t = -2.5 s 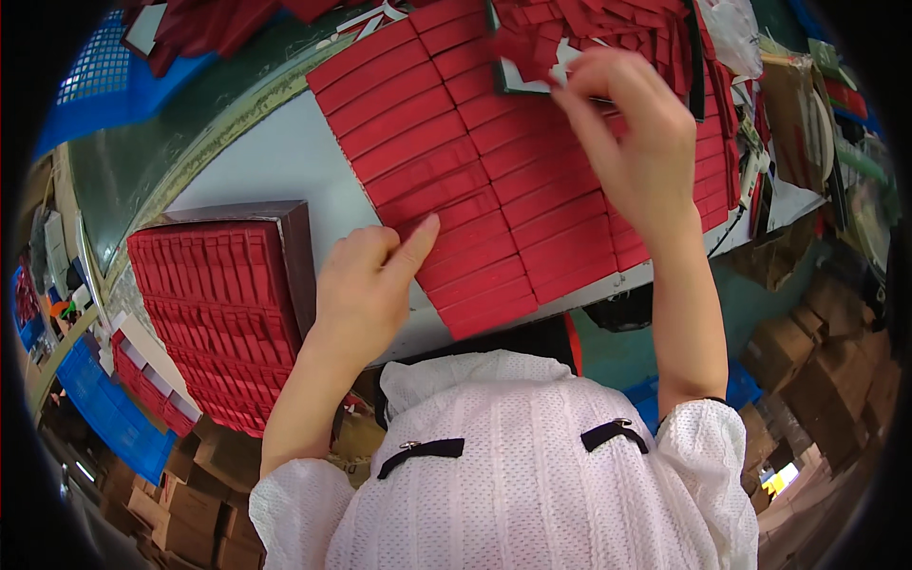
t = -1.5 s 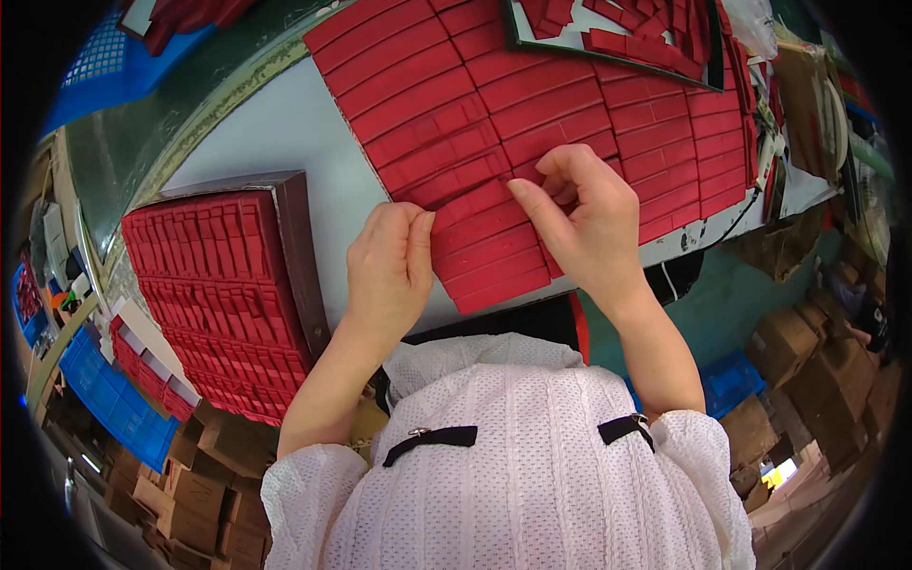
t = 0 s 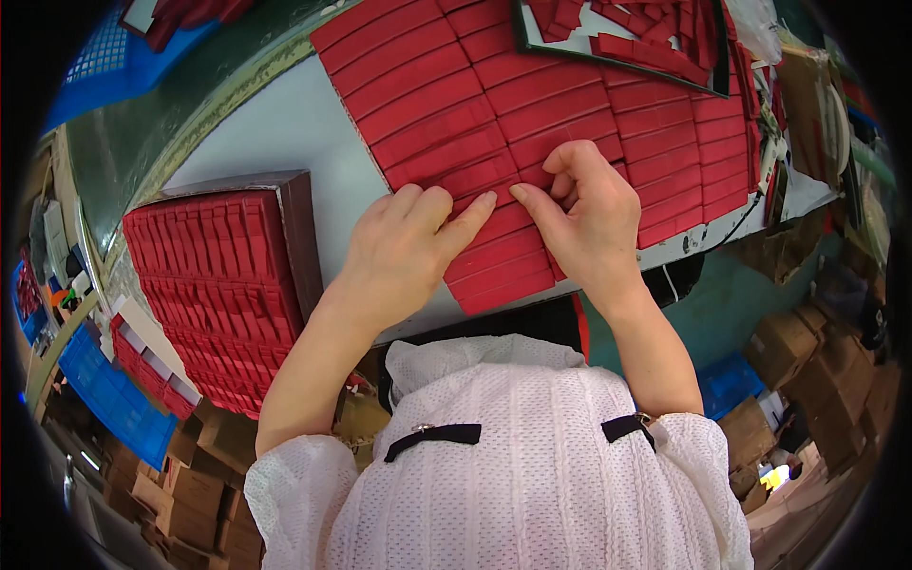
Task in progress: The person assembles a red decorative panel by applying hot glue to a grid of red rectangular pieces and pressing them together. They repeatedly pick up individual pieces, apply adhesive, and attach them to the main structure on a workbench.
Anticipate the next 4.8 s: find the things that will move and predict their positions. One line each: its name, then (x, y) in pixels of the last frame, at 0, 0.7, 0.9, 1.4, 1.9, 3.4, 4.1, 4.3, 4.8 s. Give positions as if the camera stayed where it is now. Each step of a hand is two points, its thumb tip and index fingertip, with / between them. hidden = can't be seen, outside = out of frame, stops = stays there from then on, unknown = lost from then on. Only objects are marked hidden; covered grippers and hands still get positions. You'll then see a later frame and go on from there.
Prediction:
red ribbon bow: hidden (612, 51) (624, 76) (484, 235) (485, 224) stops
red ribbon bow: hidden hidden hidden hidden hidden (548, 16) (507, 255) (494, 250) (493, 248)
left hand: (446, 241)/(484, 199) (438, 240)/(467, 209) (527, 112)/(548, 129) (435, 250)/(438, 260) (451, 238)/(442, 250) (432, 271)/(466, 232) (478, 271)/(469, 274) (460, 273)/(455, 281) (464, 264)/(457, 272)
right hand: (524, 191)/(553, 174) (643, 53)/(651, 44) (666, 94)/(671, 88) (608, 184)/(625, 177) (563, 205)/(578, 191) (568, 6)/(590, 12) (557, 247)/(557, 232) (596, 209)/(598, 198) (533, 237)/(563, 224)

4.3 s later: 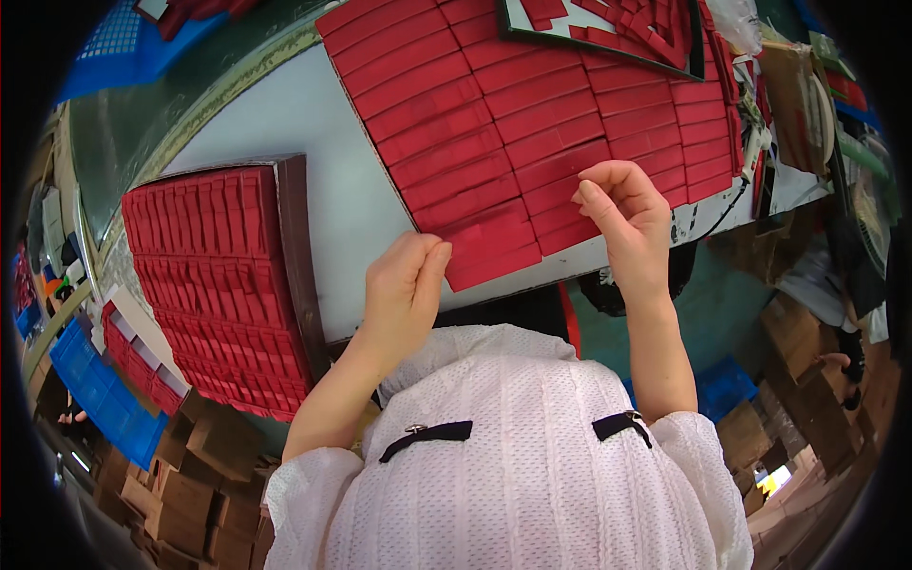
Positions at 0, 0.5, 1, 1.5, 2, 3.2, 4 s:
left hand: (447, 251)/(443, 260) (452, 243)/(445, 251) (452, 243)/(439, 259) (414, 236)/(442, 215) (469, 160)/(461, 94) (493, 144)/(436, 69) (514, 184)/(458, 103)
right hand: (580, 186)/(581, 176) (519, 218)/(548, 203) (517, 219)/(552, 205) (491, 207)/(529, 193) (477, 179)/(508, 165) (609, 216)/(621, 197) (635, 198)/(653, 172)

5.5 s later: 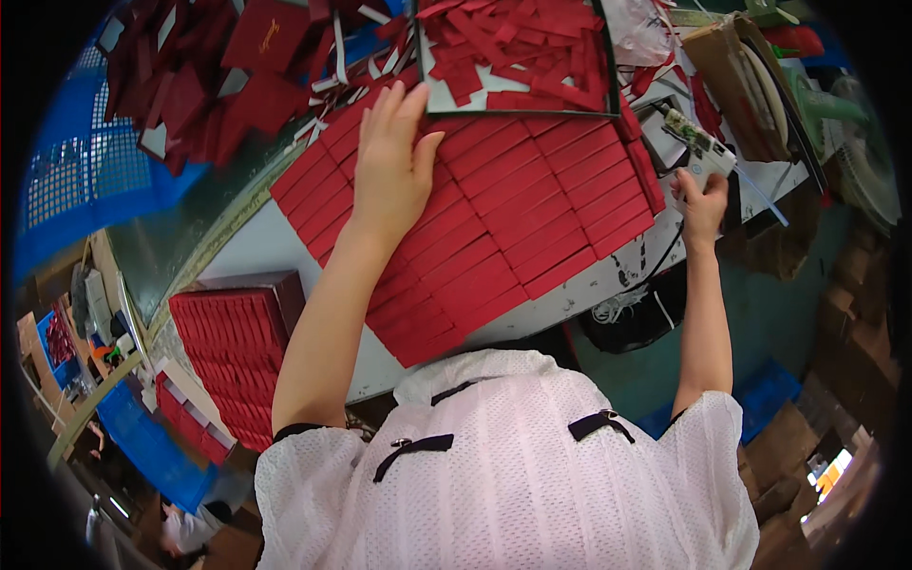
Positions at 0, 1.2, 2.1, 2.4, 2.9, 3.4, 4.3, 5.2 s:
hot glue gun: (698, 145) (497, 266) (510, 255) (512, 274) (531, 275) (520, 308) (529, 319) (557, 324)
shallow tray of red ribbon bows: (516, 54) (483, 111) stops
left hand: (429, 132)/(422, 87) (450, 282)/(395, 234) unknown
right hand: (684, 168)/(698, 168) (497, 306)/(491, 276) (498, 290)/(506, 276) (506, 314)/(503, 290) (513, 312)/(522, 298) (509, 342)/(512, 326) (516, 346)/(521, 338) (536, 351)/(542, 345)

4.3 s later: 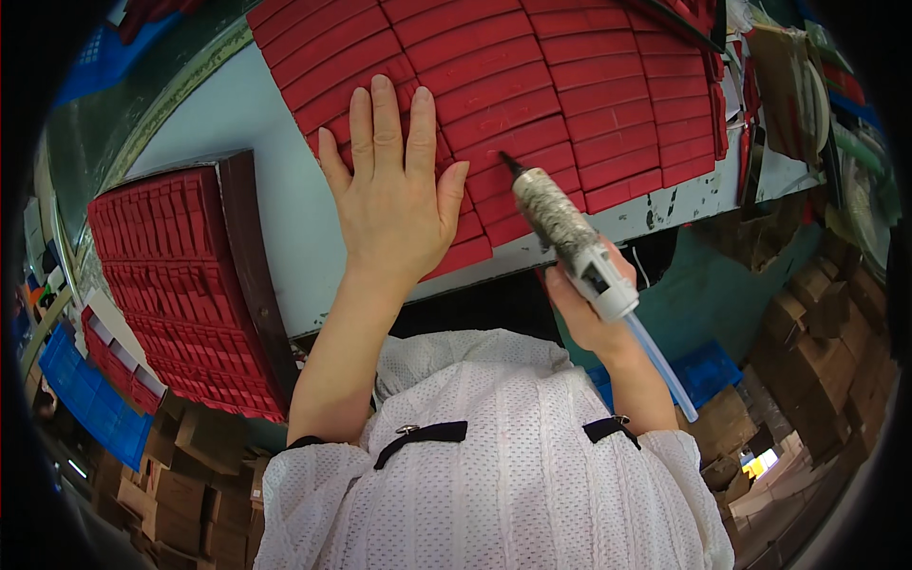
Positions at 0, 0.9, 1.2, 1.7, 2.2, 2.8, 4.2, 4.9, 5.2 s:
hot glue gun: (570, 242) (596, 255) (585, 279) (636, 270) (735, 111) (740, 105) stops
red ribbon bow: hidden hidden hidden hidden hidden outside (478, 78) (485, 67) (466, 74)
right hand: (547, 275)/(558, 266) (568, 285)/(578, 279) (553, 316)/(560, 293) (609, 306)/(615, 263) (748, 116)/(723, 118) outside (519, 66)/(570, 31) (549, 36)/(584, 23) outside

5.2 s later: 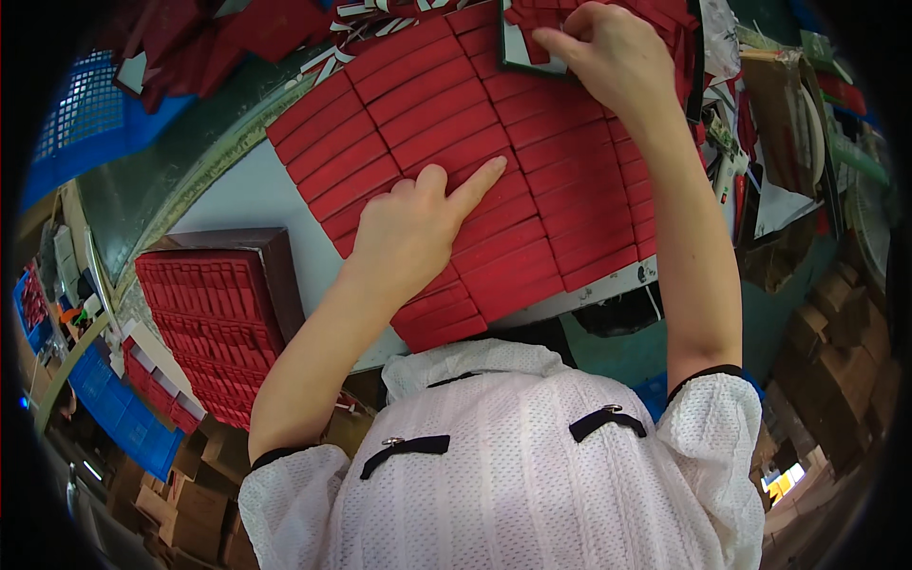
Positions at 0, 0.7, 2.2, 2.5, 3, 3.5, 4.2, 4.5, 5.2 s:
red ribbon bow: (536, 38) (548, 186) (480, 198) (475, 187) (476, 197) stops
red ribbon bow: hidden hidden hidden hidden (556, 56) (498, 229) (490, 219) stops
left hand: (433, 214)/(492, 166) (493, 178)/(502, 199) (448, 216)/(436, 225) (445, 239)/(498, 191) (458, 245)/(464, 197) (467, 242)/(455, 246) (465, 237)/(447, 244) (454, 234)/(439, 244) (448, 260)/(479, 223)
right hand: (554, 38)/(578, 38) (591, 197)/(589, 197) (517, 182)/(561, 147) (559, 51)/(577, 46) (590, 94)/(599, 86) (585, 173)/(593, 165) (524, 199)/(561, 174) (524, 200)/(562, 174) (651, 79)/(659, 68)

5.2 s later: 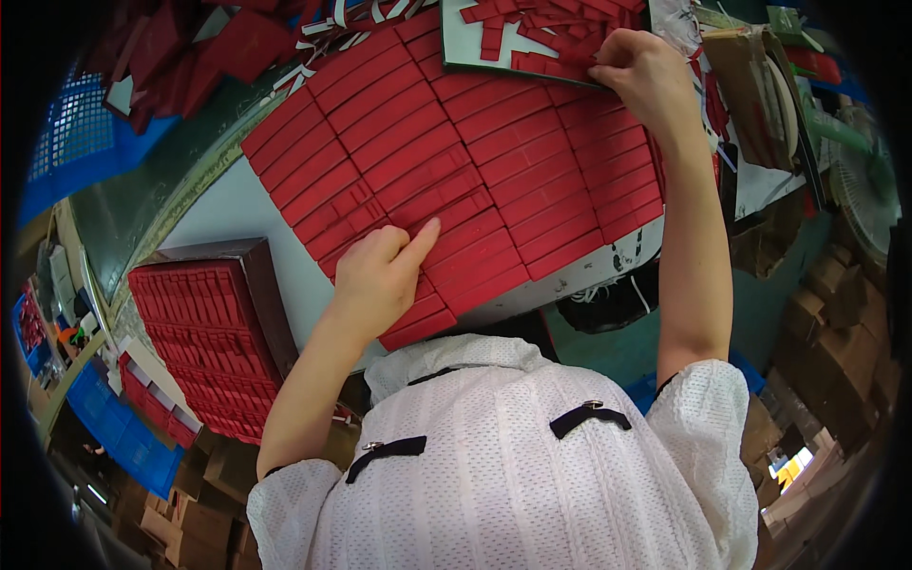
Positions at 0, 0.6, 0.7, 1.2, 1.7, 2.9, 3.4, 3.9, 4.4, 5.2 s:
red ribbon bow: (553, 66) (466, 246) (466, 238) (464, 230) (458, 233) hidden (457, 239) stops
red ribbon bow: hidden hidden hidden hidden hidden (516, 128) (475, 258) (475, 244) (469, 250) (464, 242)
left hand: (416, 258)/(441, 219) (441, 259)/(432, 263) (435, 251)/(424, 256) (429, 243)/(417, 248) (435, 251)/(417, 257) (463, 184)/(480, 175) (440, 268)/(438, 279) (442, 255)/(433, 270) (444, 267)/(434, 278) (432, 289)/(434, 249)
right hand: (602, 64)/(610, 53) (513, 200)/(518, 177) (561, 170)/(564, 159) (515, 201)/(536, 179) (492, 211)/(530, 176) (550, 140)/(548, 136) (546, 206)/(547, 196) (540, 213)/(547, 211) (499, 231)/(536, 210) (499, 226)/(534, 208)

